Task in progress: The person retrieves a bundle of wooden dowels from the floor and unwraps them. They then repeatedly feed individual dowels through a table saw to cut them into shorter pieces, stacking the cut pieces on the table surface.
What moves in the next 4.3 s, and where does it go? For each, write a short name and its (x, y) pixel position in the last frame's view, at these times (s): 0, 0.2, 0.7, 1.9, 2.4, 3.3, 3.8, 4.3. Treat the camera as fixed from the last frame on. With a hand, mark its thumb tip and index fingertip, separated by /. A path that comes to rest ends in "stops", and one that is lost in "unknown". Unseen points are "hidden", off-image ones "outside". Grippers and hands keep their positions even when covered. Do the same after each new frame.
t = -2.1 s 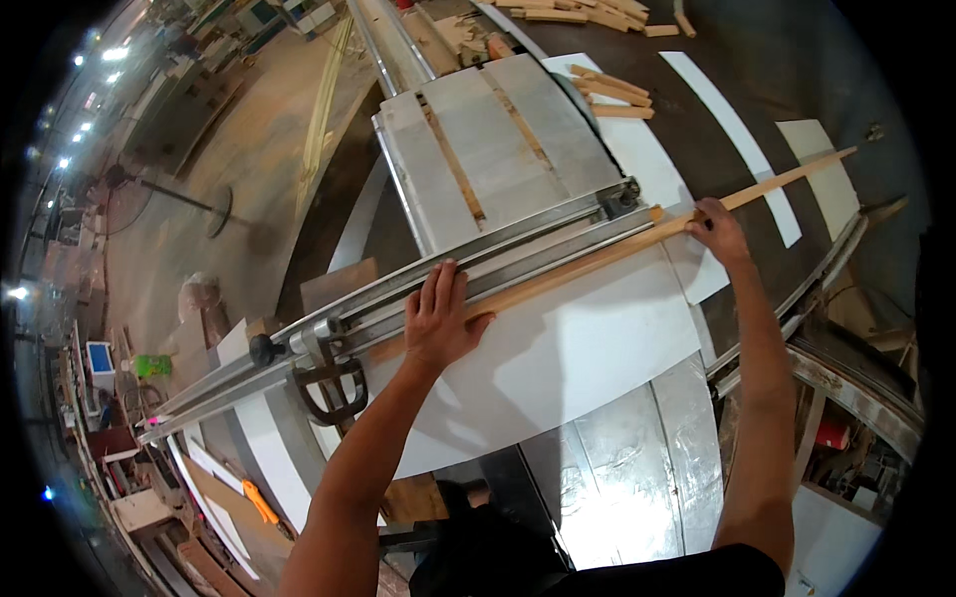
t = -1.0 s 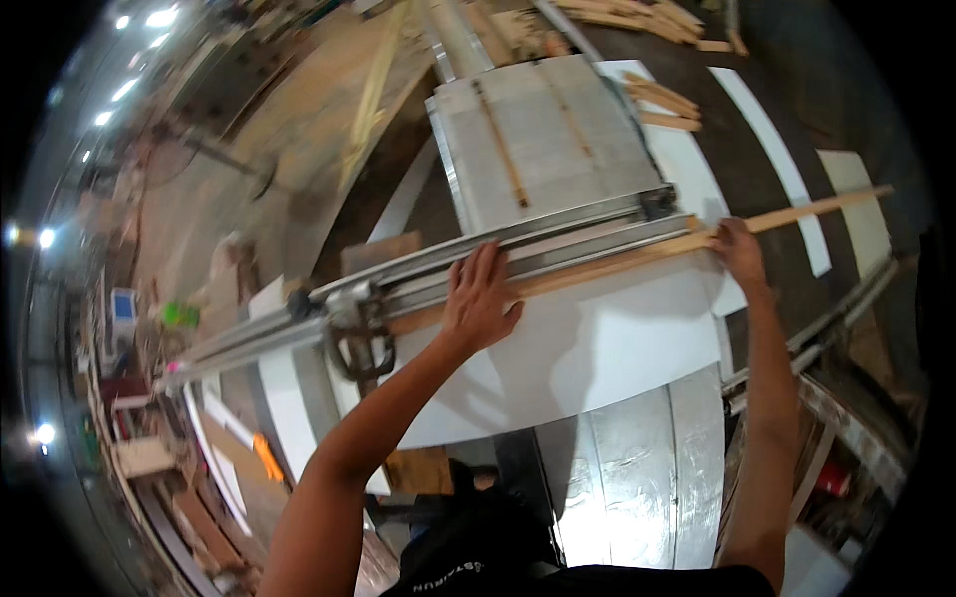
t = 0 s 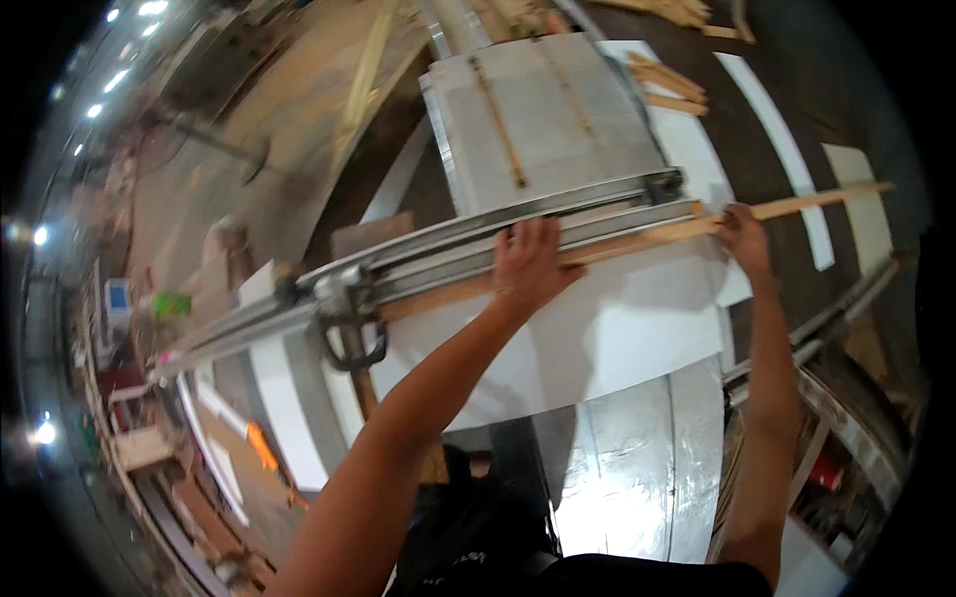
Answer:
left hand: (579, 272)/(547, 221) (588, 270)/(557, 220) (584, 273)/(557, 222) (581, 276)/(569, 220) (583, 271)/(569, 217) (582, 270)/(559, 221) stops
right hand: (712, 229)/(722, 210) (723, 232)/(730, 215) (720, 237)/(725, 213) (735, 232)/(739, 212) (732, 234)/(736, 216) (721, 235)/(730, 216) stops

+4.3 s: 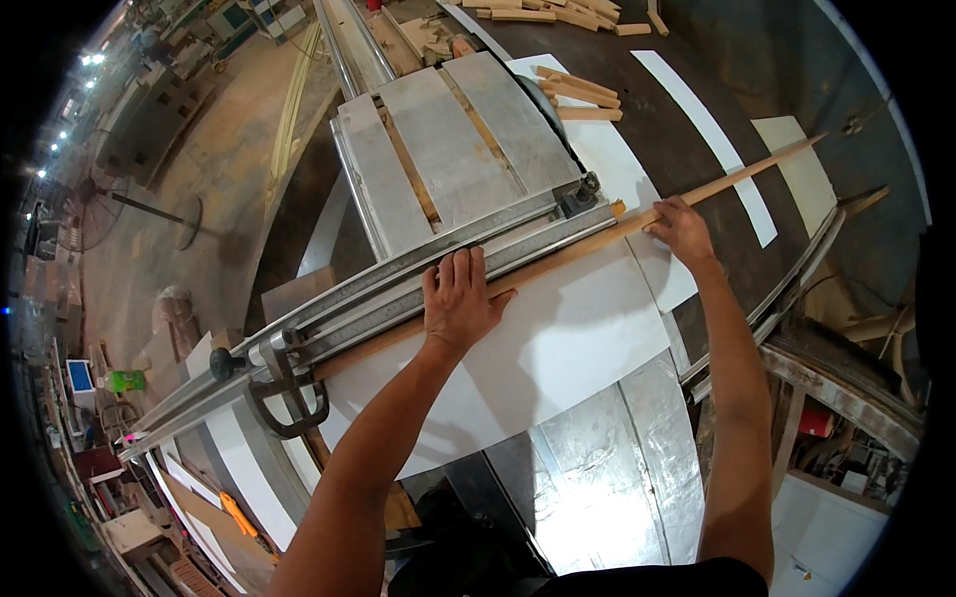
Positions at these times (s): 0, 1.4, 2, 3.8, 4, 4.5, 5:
long wooden dowel: (577, 249) (554, 263) (558, 262) (575, 252) (573, 254) (577, 249) (580, 245)
left hand: (509, 294)/(477, 251) (524, 291)/(486, 247) (519, 292)/(487, 249) (512, 294)/(485, 249) (515, 293)/(489, 248) (515, 286)/(488, 243) (538, 263)/(517, 227)
right hand: (652, 229)/(658, 207) (676, 218)/(682, 196) (677, 219)/(679, 195) (568, 259)/(593, 249) (571, 257)/(596, 248) (564, 255)/(589, 248) (562, 256)/(582, 247)

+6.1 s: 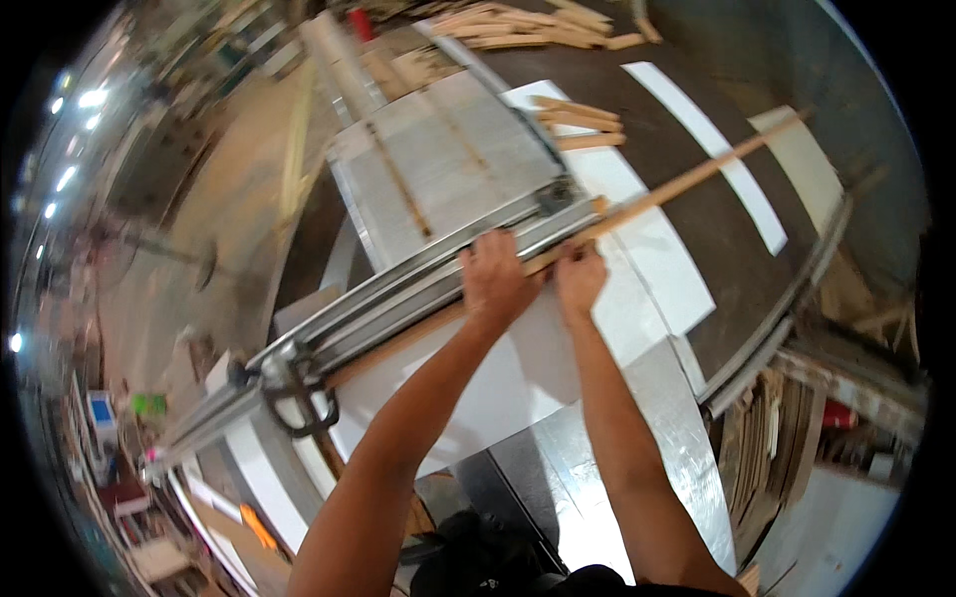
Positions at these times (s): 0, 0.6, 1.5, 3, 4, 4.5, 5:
right hand: (570, 242)/(579, 246) (577, 239)/(582, 248) (581, 240)/(584, 249) (616, 247)/(621, 242) (669, 204)/(676, 195) (669, 203)/(672, 188) (669, 204)/(672, 186)

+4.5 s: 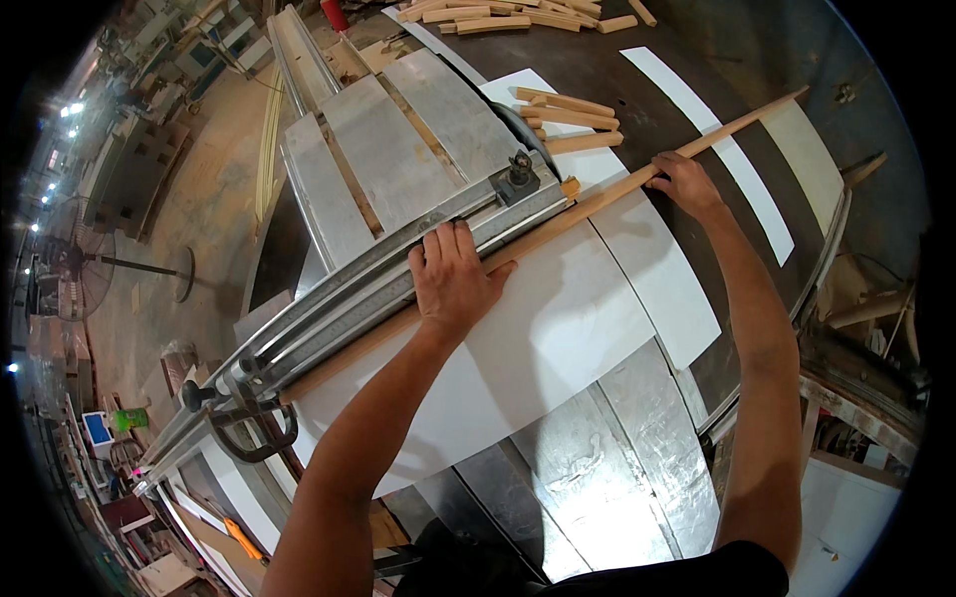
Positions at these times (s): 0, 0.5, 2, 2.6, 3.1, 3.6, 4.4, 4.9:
long wooden dowel: (538, 237) (535, 238) (535, 238) (534, 238) (704, 143) (711, 155) (676, 287) (679, 380)
short wooden dowel piece: hidden hidden hidden hidden (436, 296) (431, 302) (424, 307) (445, 315)
sliding saw table with metal fence: (411, 282) (411, 283) (411, 280) (410, 278) (411, 277) (409, 279) (396, 280) (388, 281)
left hand: (506, 268)/(463, 228) (507, 268)/(463, 229) (509, 267)/(464, 226) (508, 265)/(462, 226) (506, 265)/(459, 223) (505, 263)/(459, 222) (497, 256)/(473, 229) (428, 354)/(415, 323)
right hand: (652, 181)/(656, 164) (652, 182)/(655, 162) (654, 182)/(655, 160) (653, 182)/(655, 161) (654, 184)/(657, 165) (675, 208)/(677, 183) (607, 412)/(607, 380) (561, 489)/(565, 462)

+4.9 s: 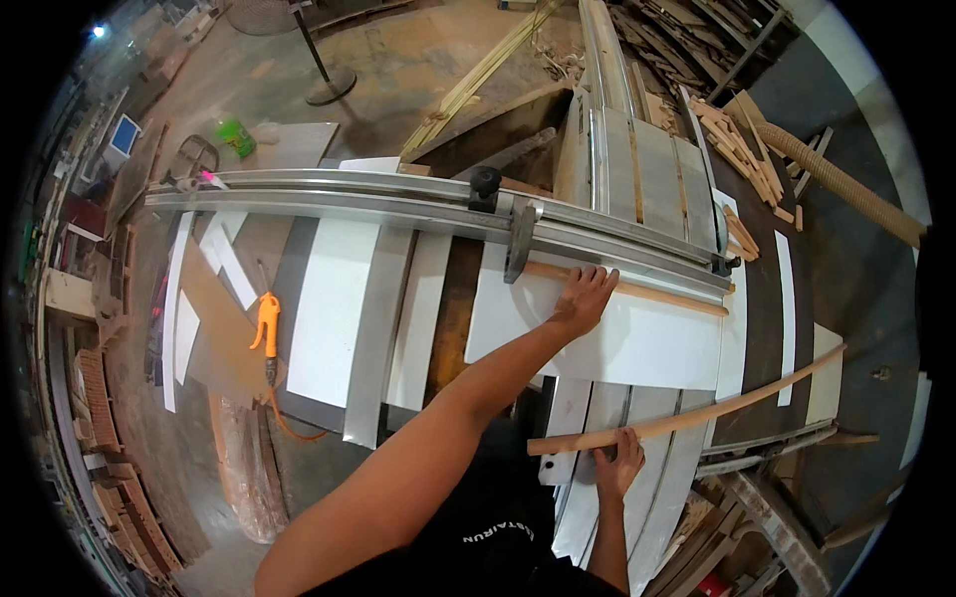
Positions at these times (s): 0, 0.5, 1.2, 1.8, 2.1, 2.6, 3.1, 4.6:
long wooden dowel: (717, 410) (710, 422) (706, 419) (682, 411) (681, 409) (695, 388) (710, 339) (661, 293)
short wooden dowel piece: (627, 290) (566, 361) (321, 367) (309, 325) stops
left hand: (598, 303)/(607, 280) (521, 370)/(531, 356) (314, 421)/(308, 411) (490, 398)/(501, 389) (514, 407)/(529, 391) (530, 392)/(542, 365) (510, 326)/(502, 308) (614, 285)/(623, 245)
right hand: (594, 455)/(617, 432) (590, 463)/(609, 441) (592, 445)/(609, 424) (591, 422)/(612, 403) (606, 410)/(626, 391) (617, 397)/(643, 374) (636, 344)/(658, 330) (738, 319)/(748, 306)

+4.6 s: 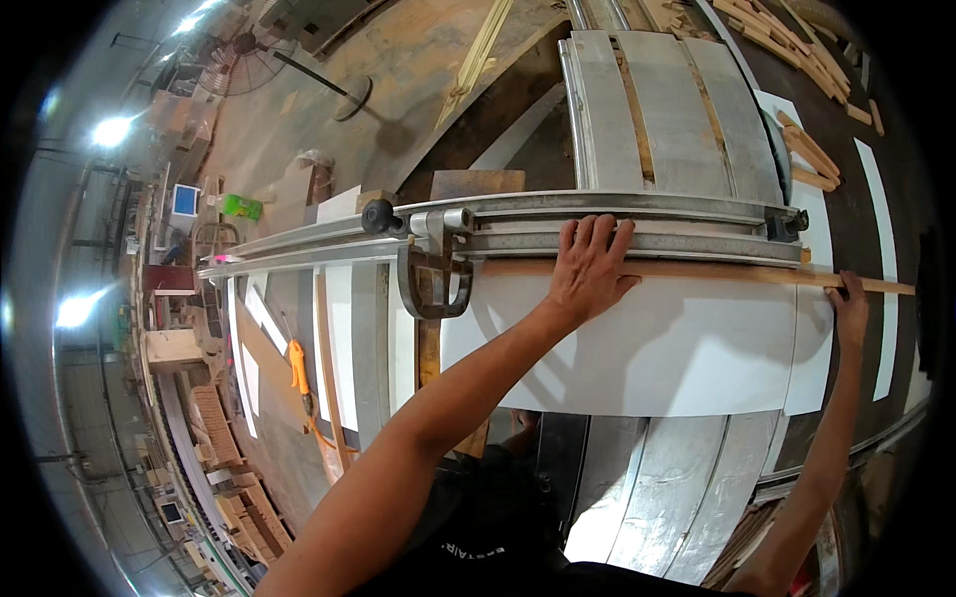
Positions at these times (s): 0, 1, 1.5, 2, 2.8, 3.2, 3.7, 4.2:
long wooden dowel: (717, 272) (756, 270) (752, 268) (750, 268) (760, 269) (749, 267) stops
sliding saw table with metal fence: (627, 234) (648, 237) stops
left hand: (633, 279)/(630, 225) (739, 284)/(737, 227) (734, 280)/(734, 225) stops

